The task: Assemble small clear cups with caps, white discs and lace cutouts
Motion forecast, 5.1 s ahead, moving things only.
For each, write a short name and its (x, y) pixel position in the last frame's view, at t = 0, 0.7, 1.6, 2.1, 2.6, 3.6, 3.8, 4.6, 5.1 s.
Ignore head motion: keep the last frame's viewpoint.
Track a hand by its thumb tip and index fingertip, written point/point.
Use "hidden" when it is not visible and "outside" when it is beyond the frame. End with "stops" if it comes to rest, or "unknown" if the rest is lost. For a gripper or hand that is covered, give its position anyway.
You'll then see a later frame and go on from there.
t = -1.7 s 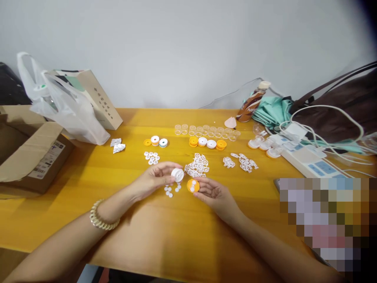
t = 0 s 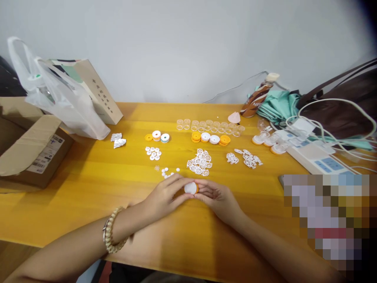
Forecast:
white round cap: (190, 188) (190, 191) (190, 201) (193, 202) stops
left hand: (191, 196)/(196, 181) (191, 200)/(195, 187) (190, 207)/(198, 196) (195, 220)/(200, 195) (193, 213)/(198, 195) (189, 165)/(195, 160) (189, 165)/(195, 161) (190, 156)/(192, 154) (193, 161)/(194, 155)
right hand: (195, 195)/(191, 181) (195, 198)/(193, 187) (223, 164)/(222, 163) (240, 154)/(239, 149) (241, 152)/(240, 152) (213, 168)/(212, 165) (212, 168)/(212, 166) (207, 161)/(206, 159) (207, 165)/(210, 162)

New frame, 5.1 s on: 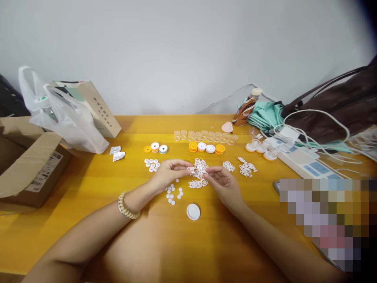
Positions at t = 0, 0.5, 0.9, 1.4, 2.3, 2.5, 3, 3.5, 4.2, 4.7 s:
white lace cutout: (201, 172) (201, 175) (198, 182) (198, 184) (197, 187) (198, 182) (200, 174) (202, 173) stops
white lace cutout: (192, 171) (194, 174) (193, 176) (194, 182) (195, 185) (195, 180) (192, 184) (191, 182) (193, 175) (190, 167)
left hand: (191, 172)/(191, 166) (192, 177)/(192, 170) (192, 177)/(195, 172) (194, 183)/(198, 179) (199, 188)/(201, 183) (197, 182)/(201, 179) (196, 188)/(194, 182) (191, 187)/(197, 181) (192, 178)/(196, 170) (191, 171)/(191, 164)
right hand: (204, 176)/(207, 172) (204, 180)/(208, 173) (201, 187)/(205, 180) (199, 190)/(204, 181) (202, 187)/(206, 183) (202, 182)/(205, 180) (205, 179)/(207, 178) (207, 176)/(209, 175) (208, 176)/(210, 174) (206, 179)/(211, 170)

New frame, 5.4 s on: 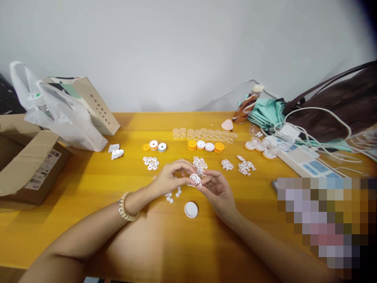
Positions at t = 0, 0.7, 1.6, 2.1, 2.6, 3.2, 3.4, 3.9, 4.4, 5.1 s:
white round cap: (191, 209) (191, 209) (191, 210) (192, 211) (193, 197) (193, 183) (194, 183) (193, 185) (193, 185) (194, 191)
white lace cutout: (197, 180) (196, 181) (190, 203) (190, 207) (192, 194) (193, 179) (193, 179) (192, 182) hidden hidden
white lace cutout: (194, 178) (195, 180) (189, 202) (189, 206) (191, 193) hidden hidden hidden hidden hidden
small clear cup: (176, 134) (176, 134) (176, 134) (176, 134) (176, 134) (176, 134) (172, 132) (190, 171) (194, 178) (192, 185)
left hand: (196, 184)/(196, 175) (198, 183)/(197, 175) (190, 206)/(193, 206) (191, 210)/(194, 212) (195, 200)/(199, 198) (178, 134)/(178, 129) (175, 131)/(174, 126) (190, 172)/(194, 165) (196, 181)/(196, 174) (192, 186)/(199, 180)
right hand: (199, 186)/(204, 174) (201, 182)/(203, 175) (191, 220)/(188, 201) (191, 217)/(192, 208) (191, 202)/(192, 195) (192, 190)/(191, 176) (193, 188)/(191, 178) (192, 188)/(190, 185) (193, 189)/(190, 184) (194, 194)/(190, 192)

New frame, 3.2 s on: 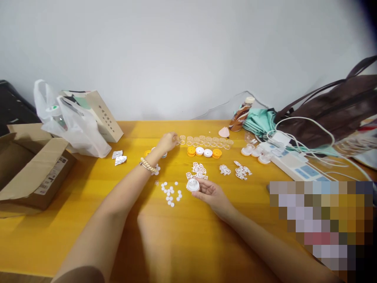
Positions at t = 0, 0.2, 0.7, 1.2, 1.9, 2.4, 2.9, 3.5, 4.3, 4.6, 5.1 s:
white round cap: (193, 186) (194, 186) (193, 188) (193, 189) (194, 194) (192, 194) (194, 192) (193, 191) (194, 190) stops
small clear cup: (176, 141) (173, 139) (190, 175) (194, 182) (192, 188) (192, 192) (193, 188) stops
left hand: (178, 141)/(178, 136) (176, 139)/(174, 134) (190, 175)/(194, 169) (195, 184)/(196, 177) (192, 188)/(198, 183) (198, 187)/(186, 185) (192, 188)/(201, 180) (199, 177)/(186, 186) (199, 182)/(191, 184) (200, 178)/(188, 184) (194, 182)/(198, 171)
right hand: (192, 193)/(191, 180) (193, 192)/(191, 182) (192, 192)/(190, 189) (193, 193)/(190, 188) (194, 197)/(190, 196) (191, 199)/(187, 192) (193, 196)/(190, 192) (192, 196)/(188, 191) (192, 195)/(188, 186) (192, 194)/(190, 183) (192, 194)/(191, 188)

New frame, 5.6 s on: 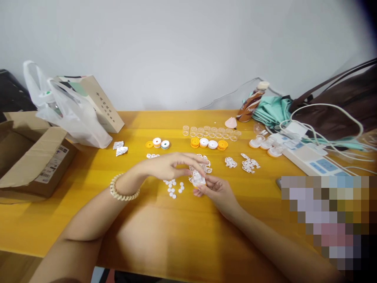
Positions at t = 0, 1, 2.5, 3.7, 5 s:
white round cap: (199, 182) (203, 182) (209, 168) (214, 174) (264, 149)
small clear cup: (198, 178) (202, 178) (208, 162) (217, 173) (266, 145)
left hand: (198, 175)/(205, 172) (204, 174)/(203, 174) (210, 175)/(213, 168) (209, 178)/(213, 163) (200, 278)/(218, 235)
right hand: (197, 185)/(194, 181) (201, 186)/(198, 182) (215, 172)/(205, 168) (207, 176)/(211, 162) (265, 151)/(268, 145)

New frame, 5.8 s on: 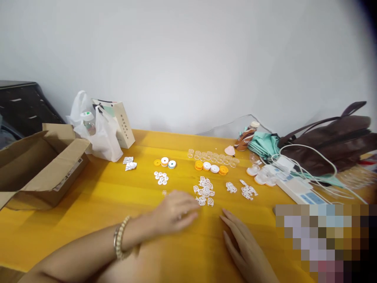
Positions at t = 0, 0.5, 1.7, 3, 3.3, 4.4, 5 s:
orange disc: (157, 162) (157, 161) (202, 230) (209, 226) (204, 226) (207, 230) (207, 228)
small white disc: hidden hidden (158, 175) (203, 223) (205, 226) hidden hidden
left hand: (191, 212)/(198, 206) (159, 162)/(158, 158) (156, 172)/(160, 172) (204, 225)/(203, 224) (197, 221)/(200, 219) (210, 254)/(221, 237) (208, 270)/(220, 238)
right hand: (227, 235)/(221, 217) (226, 234)/(220, 218) (226, 235)/(220, 218) (213, 231)/(210, 220) (208, 231)/(204, 220) (245, 219)/(256, 204) (235, 216)/(242, 199)

